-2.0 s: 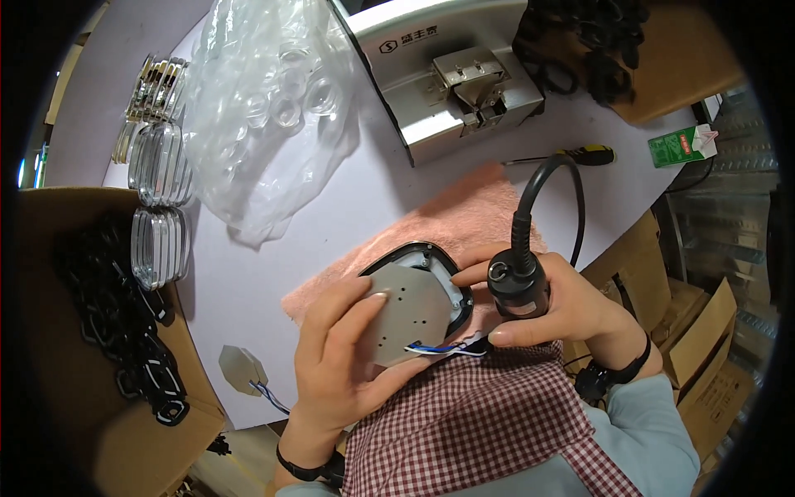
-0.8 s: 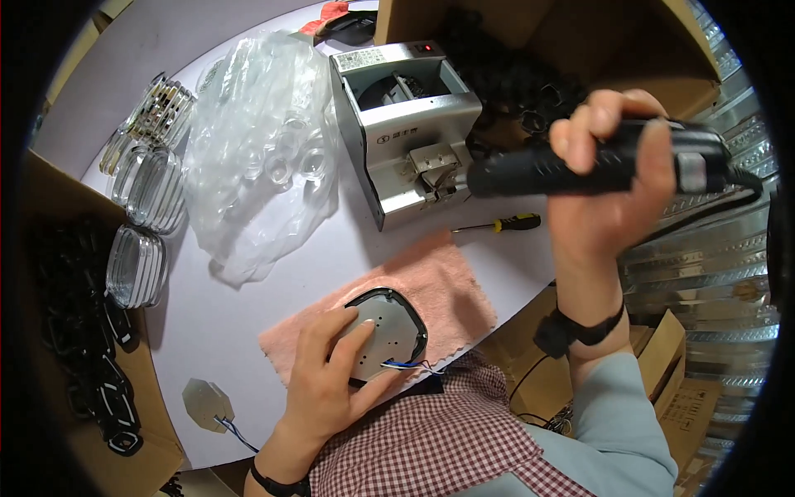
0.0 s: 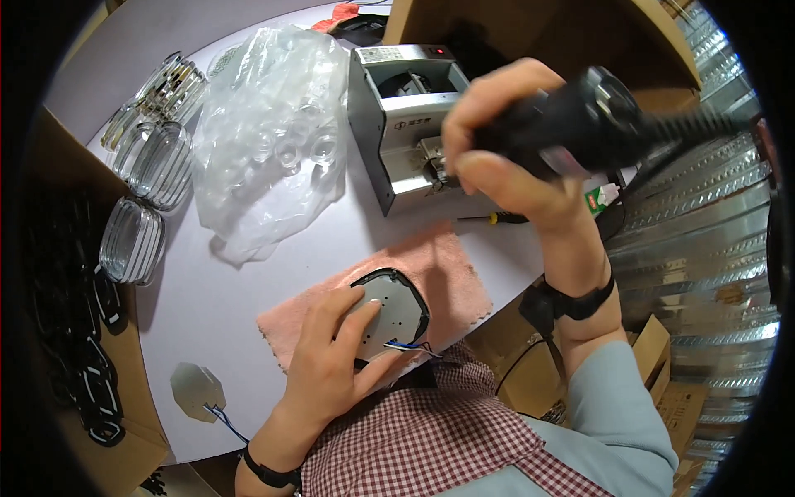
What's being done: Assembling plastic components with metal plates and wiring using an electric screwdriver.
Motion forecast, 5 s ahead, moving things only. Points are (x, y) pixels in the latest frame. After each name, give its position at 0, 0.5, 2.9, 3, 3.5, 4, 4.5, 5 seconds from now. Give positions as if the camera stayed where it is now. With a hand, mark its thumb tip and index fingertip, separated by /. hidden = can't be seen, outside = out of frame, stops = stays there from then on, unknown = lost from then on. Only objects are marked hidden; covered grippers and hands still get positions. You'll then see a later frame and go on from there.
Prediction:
black electric screwdriver: (547, 130) (520, 99) (438, 204) (427, 186) (317, 134) (374, 153) (391, 147) (367, 196)
octagonal metal plate with wires: (385, 316) (387, 314) (385, 325) (385, 322) (343, 318) (361, 321) stops
black lamp housing with clear cover: (389, 313) (391, 312) (389, 323) (389, 321) (376, 330) (377, 328) (374, 328) (372, 324)
left hand: (391, 352)/(375, 306) (390, 351)/(375, 305) (399, 349)/(375, 296) (390, 348)/(369, 295) (347, 343)/(321, 288) (362, 341)/(347, 297) (364, 337)/(344, 280) (364, 338)/(350, 280)
right hand: (469, 144)/(477, 95) (449, 115)/(459, 75) (359, 281)/(352, 229) (342, 278)/(332, 220) (287, 238)/(282, 186) (354, 256)/(329, 202) (368, 249)/(356, 209) (355, 291)/(344, 241)

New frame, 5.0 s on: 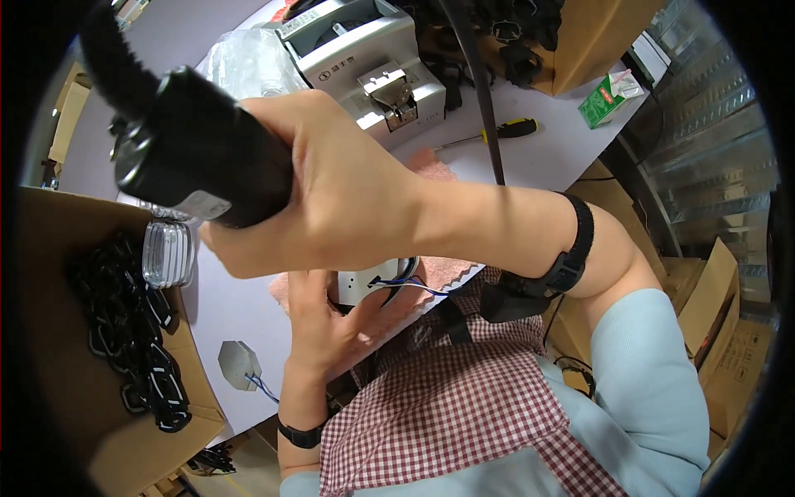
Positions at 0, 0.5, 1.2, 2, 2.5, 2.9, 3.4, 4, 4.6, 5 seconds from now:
black electric screwdriver: (224, 168) (385, 3) (405, 6) (429, 37) (272, 293) (269, 295) (293, 191) (233, 379) (262, 344) (294, 291)
octagonal metal plate with wires: (368, 273) (352, 273) (309, 271) (284, 302) (274, 314) (275, 320) (303, 309) (294, 323) (268, 354) (312, 321)
black lamp housing with clear cover: (374, 276) (356, 272) (314, 271) (285, 302) (274, 314) (276, 320) (307, 316) (295, 324) (270, 357) (313, 323)
left hand: (370, 291)/(341, 236) (389, 293)/(346, 230) (395, 297)/(342, 234) (398, 289)/(330, 229) (407, 296)/(337, 230) (415, 304)/(330, 234) (401, 285)/(353, 219) (409, 299)/(343, 240) (373, 364)/(315, 300) (395, 302)/(331, 238)
right hand: (228, 247)/(222, 209) (281, 33)/(255, 22) (341, 40)/(344, 3) outside (250, 323)/(238, 246) (235, 304)/(238, 245) (223, 107)/(214, 138) (239, 403)/(243, 344) (250, 373)/(242, 291) (260, 285)/(240, 229)

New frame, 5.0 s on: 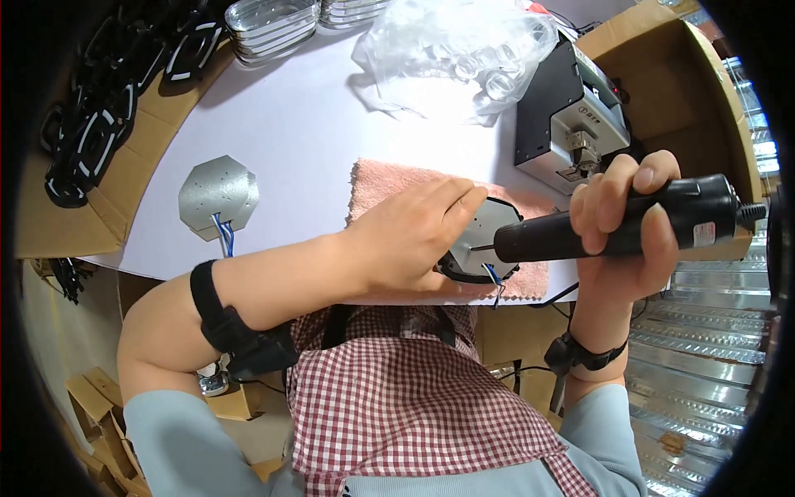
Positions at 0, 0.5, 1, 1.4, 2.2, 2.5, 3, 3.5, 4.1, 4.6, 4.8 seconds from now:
black electric screwdriver: (615, 226) (607, 157) (599, 161) (599, 171) (602, 180) (606, 184) (609, 183) (624, 249) (627, 257) (616, 241) (613, 241)
octagonal metal plate with wires: (479, 237) (502, 219) (504, 216) (513, 213) (527, 208) (526, 211) (523, 215) (487, 233) stops
black lamp housing with clear cover: (479, 240) (497, 230) (501, 228) (509, 225) (518, 222) (517, 224) (515, 225) (486, 236) stops
left hand: (462, 277)/(485, 187) (484, 269)/(462, 196) (486, 268)/(462, 199) (485, 266)/(460, 182) (495, 262)/(479, 180) (495, 262)/(479, 178) (492, 265)/(473, 182) (471, 286)/(477, 177) (485, 289)/(482, 179) stops
right hand: (663, 222)/(645, 175) (654, 114)/(636, 102) (647, 115)/(631, 110) (648, 133)/(633, 125) (653, 148)/(640, 142) (655, 152)/(643, 146) (661, 152)/(647, 141) (614, 286)/(635, 211) (695, 278)/(674, 216) (673, 244)/(655, 193) (673, 241)/(656, 196)

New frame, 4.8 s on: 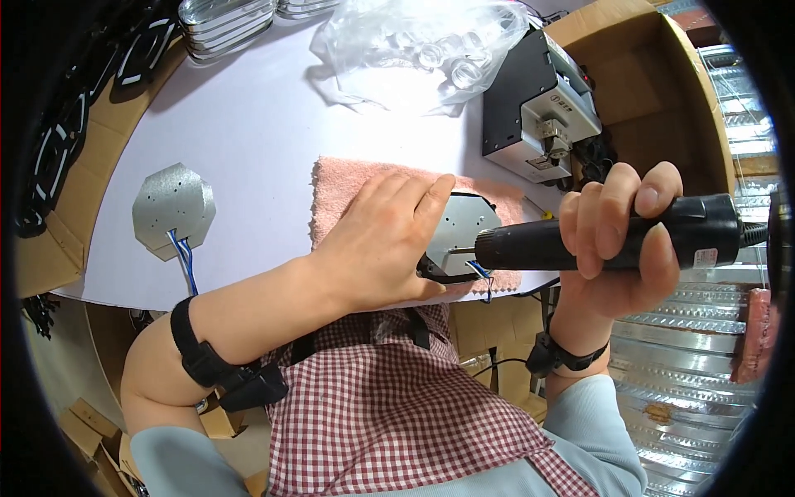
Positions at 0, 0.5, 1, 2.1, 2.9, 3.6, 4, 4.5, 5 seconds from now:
black electric screwdriver: (606, 240) (609, 245) (606, 283) (638, 216) (640, 217) (633, 218) (630, 216) (635, 178) (624, 211)
left hand: (459, 285)/(450, 176) (456, 285)/(451, 178) (430, 282)/(458, 181) (429, 283)/(449, 180) (424, 282)/(451, 185) (428, 282)/(451, 183) (428, 283)/(452, 183) (439, 279)/(459, 183) (434, 281)/(456, 188)
right hand: (669, 240)/(649, 192) (650, 275)/(647, 213) (577, 359)/(608, 300) (673, 219)/(658, 186) (649, 232)/(644, 201) (668, 254)/(666, 212) (659, 245)/(658, 207) (640, 222)/(636, 168) (650, 202)/(639, 174)

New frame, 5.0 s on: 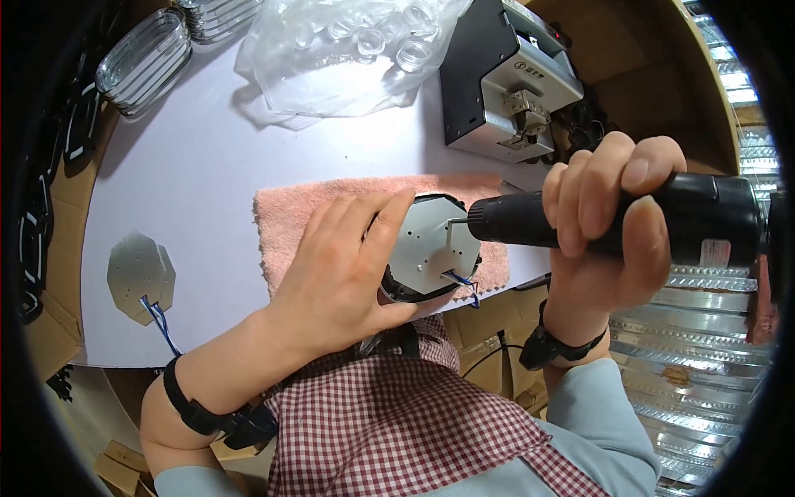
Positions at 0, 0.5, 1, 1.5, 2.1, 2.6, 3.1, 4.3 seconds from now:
black electric screwdriver: (615, 220) (609, 139) (644, 202) (662, 247) (549, 350) (536, 397) (535, 408) (492, 235)
octagonal metal plate with wires: (432, 245) (427, 231) (455, 202) (452, 214) (362, 383) (380, 418) (403, 434) (217, 384)
black lamp housing with clear cover: (429, 248) (424, 237) (458, 210) (450, 223) (408, 376) (415, 416) (435, 434) (217, 374)
left hand: (406, 296)/(411, 193) (410, 281)/(409, 179) (434, 250)/(425, 160) (457, 273)/(428, 182) (350, 432)/(311, 284) (362, 463)/(344, 325) (388, 486)/(364, 363) (236, 415)/(192, 369)
right hand: (651, 207)/(634, 164) (622, 105)/(604, 109) unknown

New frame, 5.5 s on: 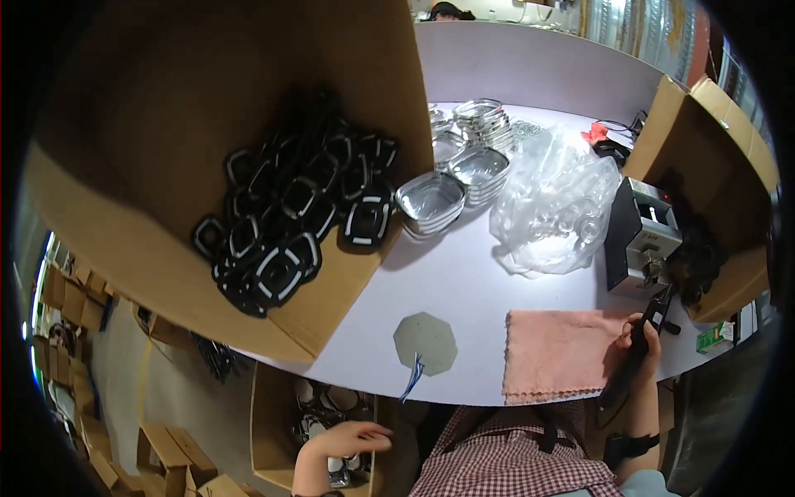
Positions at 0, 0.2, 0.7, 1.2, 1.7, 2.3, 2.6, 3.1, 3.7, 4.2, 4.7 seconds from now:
clear plastic lens cover: (430, 196) (430, 196) (430, 198) (580, 347) (572, 359) (576, 358) (573, 358) (576, 357) (577, 359) (580, 353) (584, 346)
black plastic bezel with white ring: (368, 219) (368, 219) (368, 219) (368, 219) (368, 219) (362, 223) (345, 231) (466, 280) (547, 313) (516, 316) (518, 319)
left hand: (385, 442)/(384, 435) (427, 358)/(422, 316) (431, 232)/(397, 172) (570, 386)/(575, 311) (379, 245)/(355, 224) (378, 254)/(358, 228) (348, 251)/(336, 243) (427, 271)/(438, 271) (513, 292)/(519, 298) (489, 293)/(496, 303) (498, 305)/(503, 298)
right hand: (649, 322)/(633, 317) (646, 323)/(632, 319) (642, 330)/(630, 327) (606, 353)/(610, 343) (605, 355)/(610, 344) (604, 359)/(609, 354) (601, 359)/(606, 353) (605, 358)/(609, 354) (605, 357)/(608, 351) (606, 353)/(602, 349) (606, 351)/(601, 346)

